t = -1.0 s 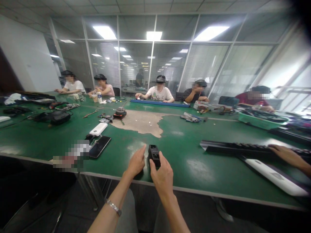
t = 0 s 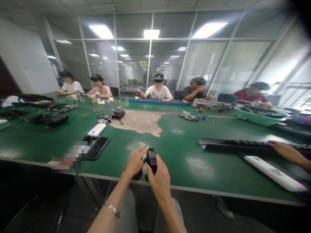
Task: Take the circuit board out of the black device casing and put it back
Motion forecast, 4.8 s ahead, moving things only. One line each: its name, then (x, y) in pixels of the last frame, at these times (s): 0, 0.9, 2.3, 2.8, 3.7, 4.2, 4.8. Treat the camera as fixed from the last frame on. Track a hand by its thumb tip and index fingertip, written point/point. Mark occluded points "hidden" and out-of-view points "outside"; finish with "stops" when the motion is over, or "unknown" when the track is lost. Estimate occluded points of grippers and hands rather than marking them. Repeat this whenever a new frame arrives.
black device casing: (152, 160) (170, 159) (156, 154) (152, 159) (150, 157) (163, 151) (167, 159)
right hand: (150, 165)/(157, 155) (169, 163)/(178, 156) (157, 160)/(164, 151) (151, 163)/(158, 154) (148, 164)/(156, 155) (160, 158)/(170, 149) (165, 164)/(175, 155)

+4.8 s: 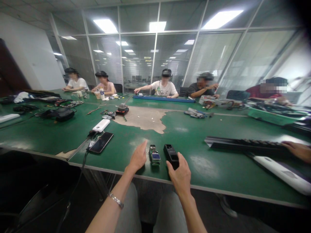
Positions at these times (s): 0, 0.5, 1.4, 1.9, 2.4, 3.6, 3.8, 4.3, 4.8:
black device casing: (171, 155) (171, 155) (155, 151) (155, 155) (154, 154) (169, 155) (169, 155) (170, 155) (155, 150)
right hand: (169, 160)/(179, 152) (170, 161)/(180, 153) (153, 155)/(161, 148) (153, 162)/(162, 151) (150, 159)/(162, 151) (168, 160)/(177, 153) (167, 162)/(179, 153) (168, 160)/(177, 153) (153, 153)/(162, 146)

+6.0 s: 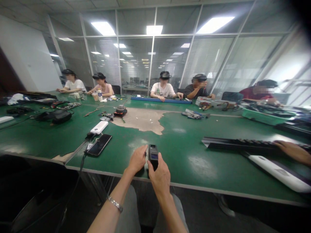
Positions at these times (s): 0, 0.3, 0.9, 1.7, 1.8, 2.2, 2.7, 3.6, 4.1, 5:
black device casing: (154, 156) (157, 147) (170, 157) (169, 156) (169, 156) (169, 156) (158, 149) (152, 155) (153, 156) (168, 156)
right hand: (151, 162)/(159, 153) (155, 154)/(165, 145) (167, 163)/(176, 155) (168, 178)/(178, 168) (169, 180)/(180, 170) (165, 164)/(179, 155) (156, 152)/(165, 145) (150, 162)/(160, 152) (151, 161)/(159, 152) (167, 161)/(175, 153)

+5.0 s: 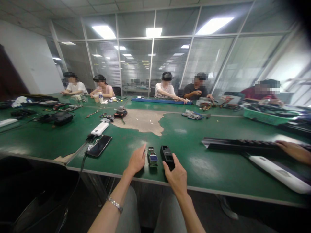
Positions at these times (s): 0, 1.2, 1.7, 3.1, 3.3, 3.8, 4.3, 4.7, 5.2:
black device casing: (168, 157) (157, 151) (152, 156) (151, 156) (151, 156) (164, 147) (167, 156) stops
right hand: (166, 162)/(174, 154) (156, 155)/(164, 147) (151, 161)/(158, 152) (148, 162)/(155, 152) (148, 160)/(155, 152) (163, 153)/(172, 145) (166, 160)/(175, 153) stops

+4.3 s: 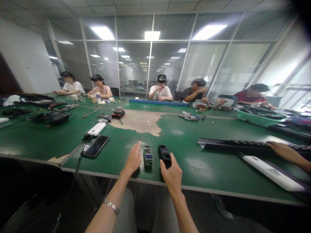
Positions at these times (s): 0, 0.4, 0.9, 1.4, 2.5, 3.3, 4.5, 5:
black device casing: (164, 156) (165, 156) (166, 156) (149, 151) (148, 156) (161, 148) (161, 153) (148, 151)
right hand: (163, 160)/(172, 153) (162, 161)/(173, 153) (163, 159)/(171, 153) (147, 154)/(154, 147) (146, 161)/(153, 151) (158, 153)/(166, 144) (160, 156)/(167, 149) (146, 156)/(153, 146)

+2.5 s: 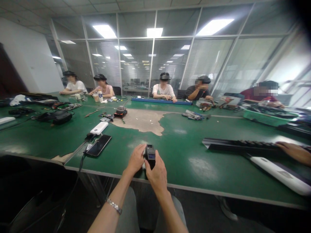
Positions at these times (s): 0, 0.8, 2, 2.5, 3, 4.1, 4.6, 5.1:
black device casing: (150, 156) (164, 148) (164, 153) (150, 151) (150, 156) (164, 152) (164, 156) (164, 156)
right hand: (148, 161)/(156, 151) (160, 153)/(169, 144) (163, 157)/(170, 150) (149, 156)/(156, 146) (148, 162)/(157, 151) (163, 156)/(170, 148) (163, 161)/(171, 152) (163, 161)/(171, 151)

